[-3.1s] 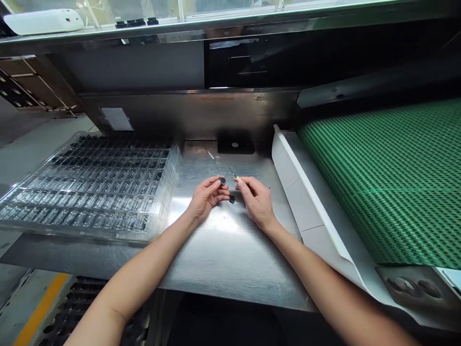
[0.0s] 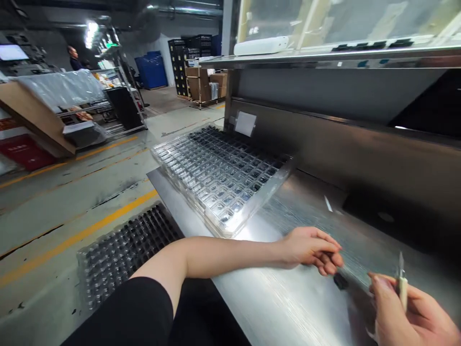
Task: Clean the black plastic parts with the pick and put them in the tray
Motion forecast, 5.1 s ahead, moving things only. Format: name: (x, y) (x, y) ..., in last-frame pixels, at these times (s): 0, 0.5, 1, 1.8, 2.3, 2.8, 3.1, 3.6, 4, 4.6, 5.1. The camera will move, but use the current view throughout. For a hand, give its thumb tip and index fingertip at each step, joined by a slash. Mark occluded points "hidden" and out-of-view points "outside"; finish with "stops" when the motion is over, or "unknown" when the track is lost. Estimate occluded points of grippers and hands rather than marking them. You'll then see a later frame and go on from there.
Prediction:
pick with pale handle: hidden hidden (379, 277) (390, 274) (380, 283) (397, 277) (394, 275) (376, 274) (374, 276) (383, 276) (396, 278)
small black plastic part: hidden (301, 226) (318, 246) (325, 256) hidden hidden hidden hidden hidden (332, 253) hidden
small black plastic part: (341, 282) (341, 282) (341, 282) hidden hidden (356, 263) (358, 265) (351, 263) (355, 265) stops
left hand: (345, 251)/(341, 249) (312, 223)/(303, 220) (336, 241)/(334, 244) (361, 276)/(351, 263) (360, 261)/(331, 263) (375, 273)/(366, 264) (373, 272)/(366, 261) (367, 265)/(358, 261) (372, 273)/(353, 260) (369, 279)/(361, 261) (376, 275)/(360, 264)

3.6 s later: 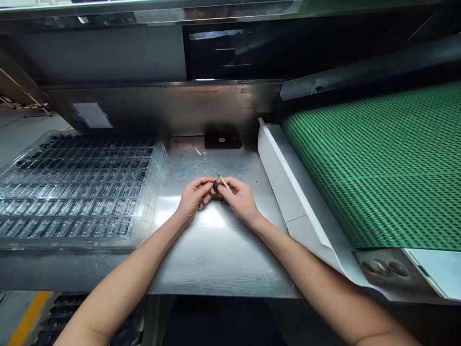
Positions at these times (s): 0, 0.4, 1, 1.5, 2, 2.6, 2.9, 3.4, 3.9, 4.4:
pick with pale handle: (223, 182) (223, 184) (224, 181) (227, 178) (231, 176) (230, 177) (229, 177) (223, 177) (216, 182) (215, 183)
small black plastic part: (215, 185) (216, 185) (215, 185) (216, 184) (217, 185) (216, 185) (217, 184) (207, 177) (204, 175) (204, 174)
left hand: (214, 183)/(216, 181) (217, 185)/(214, 183) (219, 189)/(216, 181) (219, 185)/(218, 182) (220, 188)/(221, 181) (221, 188)/(222, 181) (221, 186)/(222, 181) (211, 180)/(213, 174) (208, 178)/(210, 171) (208, 177)/(211, 171)
right hand: (217, 186)/(215, 186) (217, 187)/(216, 187) (217, 187)/(216, 180) (218, 184)/(223, 186) (219, 182)/(223, 183) (220, 182)/(222, 180) (221, 183)/(222, 180) (223, 178)/(220, 184) (217, 184)/(218, 190) (217, 184)/(218, 190)

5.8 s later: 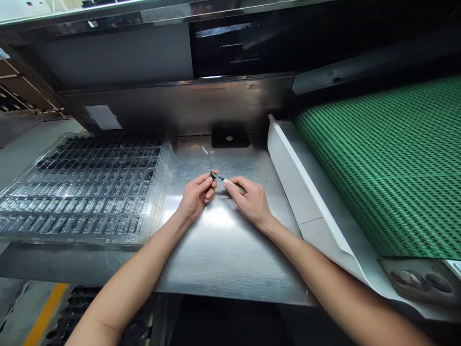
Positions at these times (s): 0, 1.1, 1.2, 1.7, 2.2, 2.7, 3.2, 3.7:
pick with pale handle: (225, 181) (236, 185) (238, 182) (237, 185) (231, 192) (230, 194) (226, 191) (224, 193)
small black plastic part: (213, 175) (217, 185) hidden hidden hidden hidden hidden hidden
left hand: (215, 178)/(218, 171) (220, 184)/(224, 184) (218, 182)/(222, 187) (215, 178)/(214, 188) (159, 157)/(159, 160) (142, 173)/(146, 169) (149, 179)/(148, 176) (150, 180)/(149, 179)
right hand: (227, 182)/(227, 188) (228, 188)/(229, 191) (229, 187)/(232, 189) (227, 187)/(232, 187) (223, 193)/(226, 195) (221, 195)/(223, 197) stops

